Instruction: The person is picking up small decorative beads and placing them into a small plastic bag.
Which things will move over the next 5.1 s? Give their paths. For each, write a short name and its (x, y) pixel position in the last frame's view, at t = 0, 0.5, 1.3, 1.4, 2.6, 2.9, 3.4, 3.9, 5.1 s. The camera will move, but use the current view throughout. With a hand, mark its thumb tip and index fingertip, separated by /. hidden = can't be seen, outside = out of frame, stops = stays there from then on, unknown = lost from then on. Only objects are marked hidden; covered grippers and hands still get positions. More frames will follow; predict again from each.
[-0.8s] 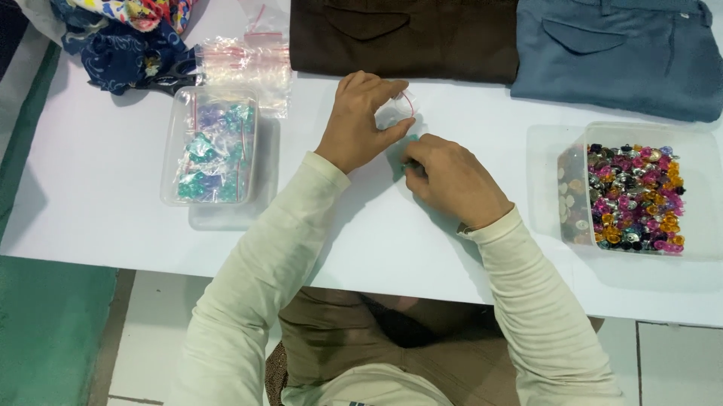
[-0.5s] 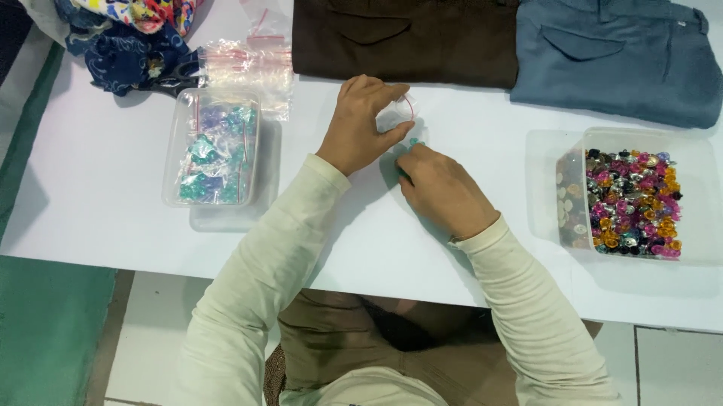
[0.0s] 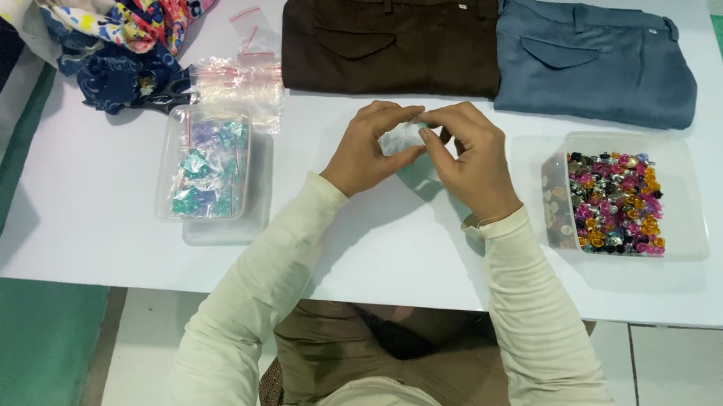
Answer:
small clear zip bag: (402, 138) (372, 103) (385, 124) (386, 124) (385, 107) (388, 118) (408, 135) (382, 102) (367, 98)
teal beads: (400, 162) (400, 162) (400, 162) (400, 162) (405, 163) (405, 164) (428, 121) (368, 122) (357, 116)
left hand: (423, 149)/(423, 111) (388, 112)/(376, 78) (406, 132)/(394, 100) (407, 134)/(398, 99) (399, 116)/(389, 82) (406, 127)/(398, 89) (423, 147)/(422, 108) (399, 110)/(386, 76) (379, 105)/(369, 76)
right hand: (423, 129)/(417, 118) (433, 127)/(428, 122) (420, 157)/(409, 154) (423, 151)/(412, 146) (412, 169)/(397, 155) (418, 170)/(413, 152) (431, 127)/(427, 114) (408, 165)/(408, 144) (397, 140)/(393, 138)

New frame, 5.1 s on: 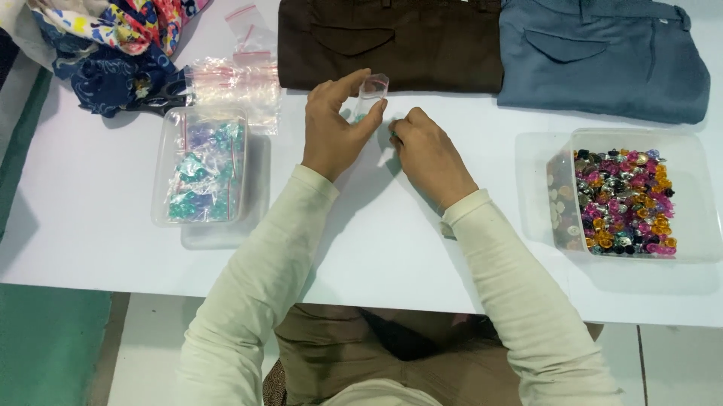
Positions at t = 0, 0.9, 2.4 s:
small clear zip bag: (368, 97) (400, 119) (406, 147)
teal beads: (358, 117) hidden (406, 159)
left hand: (381, 104)/(371, 75) (414, 136)/(407, 79) (387, 132)/(386, 135)
right hand: (400, 139)/(396, 137) (416, 125)/(411, 125) (411, 144)/(411, 135)

